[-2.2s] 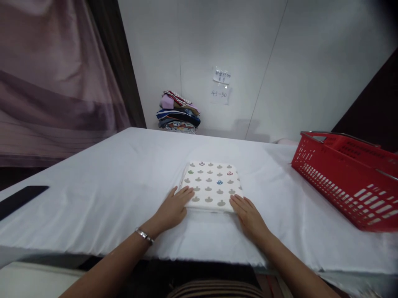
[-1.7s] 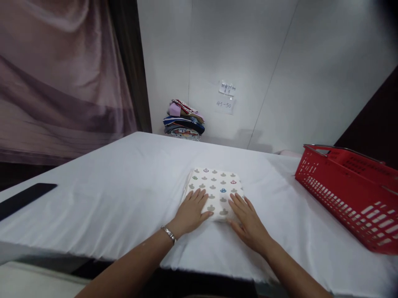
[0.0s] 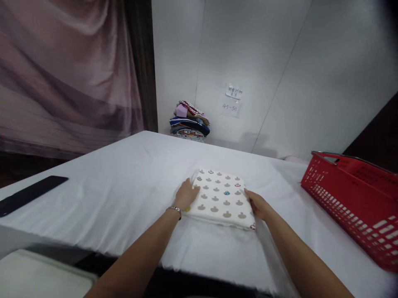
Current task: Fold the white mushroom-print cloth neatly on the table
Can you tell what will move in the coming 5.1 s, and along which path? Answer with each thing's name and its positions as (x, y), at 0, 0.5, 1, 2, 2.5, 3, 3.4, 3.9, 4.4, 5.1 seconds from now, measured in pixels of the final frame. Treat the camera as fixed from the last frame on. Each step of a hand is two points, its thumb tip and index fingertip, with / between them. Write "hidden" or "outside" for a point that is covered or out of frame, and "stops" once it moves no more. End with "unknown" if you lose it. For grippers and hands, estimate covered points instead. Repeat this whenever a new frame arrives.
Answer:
white mushroom-print cloth: (220, 197) (222, 198) (224, 200) (223, 202) (221, 198) (220, 202) (223, 146) (212, 185) stops
left hand: (198, 187)/(190, 180) (200, 189)/(192, 184) (204, 190)/(199, 184) (201, 189)/(197, 179) (199, 177)/(201, 151) (196, 179)/(200, 174) (196, 141)/(200, 137) (187, 203)/(199, 200) (192, 191)/(193, 186) (186, 189)/(182, 193)
right hand: (242, 190)/(240, 192) (240, 195)/(237, 189) (243, 189)/(238, 190) (240, 175)/(242, 166) (239, 186)/(238, 162) (242, 189)/(239, 161) (249, 155)/(246, 135) (241, 207)/(229, 199) (239, 206)/(230, 195) (217, 202)/(212, 192)

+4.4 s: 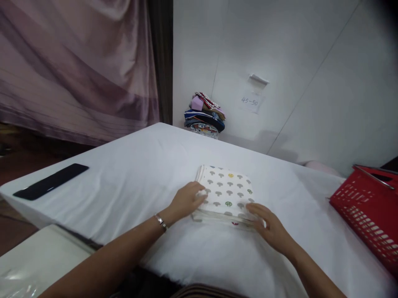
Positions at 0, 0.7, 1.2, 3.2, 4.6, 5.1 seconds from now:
left hand: (205, 197)/(206, 191) (198, 193)/(193, 196) (197, 204)/(193, 201) (202, 167)/(200, 170) (205, 173)/(199, 179) (210, 168)/(207, 170)
right hand: (256, 221)/(246, 206) (231, 213)/(227, 201) (213, 212)/(204, 211) (248, 193)/(248, 186) stops

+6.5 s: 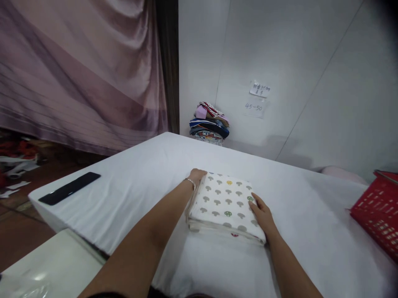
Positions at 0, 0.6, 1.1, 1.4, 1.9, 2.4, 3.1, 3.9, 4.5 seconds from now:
left hand: (207, 172)/(206, 174) (205, 174)/(203, 178) (204, 185)/(199, 188) (205, 186)/(202, 190) (206, 182)/(200, 187) (207, 175)/(205, 177) (201, 178)/(198, 185) (199, 190)/(196, 193) (198, 191)/(195, 196)
right hand: (250, 202)/(251, 194) (250, 202)/(251, 194) (250, 202)/(251, 194) (250, 202)/(251, 194) (250, 202)/(251, 194) (250, 202)/(251, 194) (251, 202)/(251, 194) (250, 202)/(251, 193) (228, 192)/(231, 182)

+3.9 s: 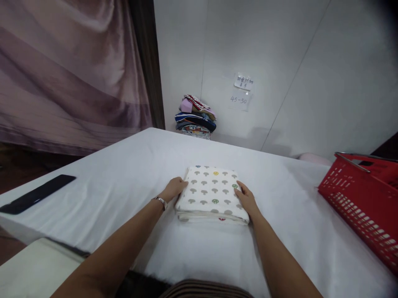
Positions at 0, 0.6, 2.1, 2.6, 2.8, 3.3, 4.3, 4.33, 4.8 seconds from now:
left hand: (187, 183)/(184, 187) (186, 184)/(183, 189) (185, 187)/(183, 191) (184, 187)/(184, 190) (184, 187)/(184, 187) (184, 188)/(184, 188) (203, 204)/(206, 199) (204, 205)/(206, 201) (203, 214)/(206, 206)
right hand: (236, 189)/(237, 182) (215, 182)/(218, 173) (188, 169)/(187, 172) (188, 172)/(187, 167) (186, 181)/(187, 173) (185, 197)/(186, 186) (240, 220)/(235, 206) (244, 219)/(240, 205) (245, 219)/(241, 204)

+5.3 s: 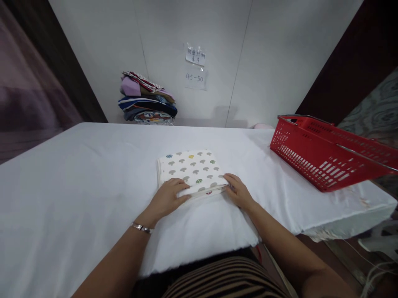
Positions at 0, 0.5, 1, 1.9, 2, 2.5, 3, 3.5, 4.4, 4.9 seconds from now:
white mushroom-print cloth: (190, 174) (192, 175) (194, 175) (192, 177) (193, 179) (193, 177) (194, 177) (210, 177) (213, 171) (212, 169)
left hand: (190, 195)/(191, 188) (189, 191)/(191, 189) (189, 200)/(191, 187) (188, 181)/(185, 177) (187, 172)/(183, 168) (182, 168)/(176, 162) (165, 174)/(156, 171) (178, 185)/(177, 181) (177, 178)/(180, 176) (178, 179)/(181, 175)
right hand: (227, 187)/(223, 176) (228, 183)/(223, 179) (225, 190)/(219, 177) (203, 192)/(198, 182) (200, 177)/(197, 168) (200, 164)/(201, 155) (215, 174)/(219, 164) (229, 161)/(225, 158) (193, 183)/(194, 183) (195, 178)/(193, 180)

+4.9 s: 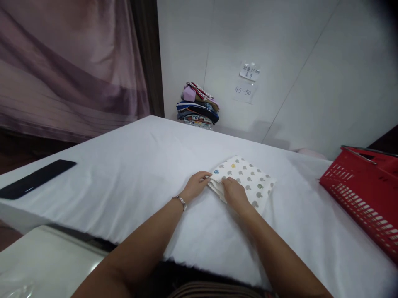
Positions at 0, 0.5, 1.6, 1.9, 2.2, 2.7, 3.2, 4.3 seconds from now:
left hand: (209, 179)/(213, 176) (209, 178)/(212, 178) (207, 181)/(211, 179) (206, 180)/(209, 179) (209, 185)/(214, 185) (211, 182)/(211, 186) (209, 182)/(209, 177) (208, 179)/(212, 178)

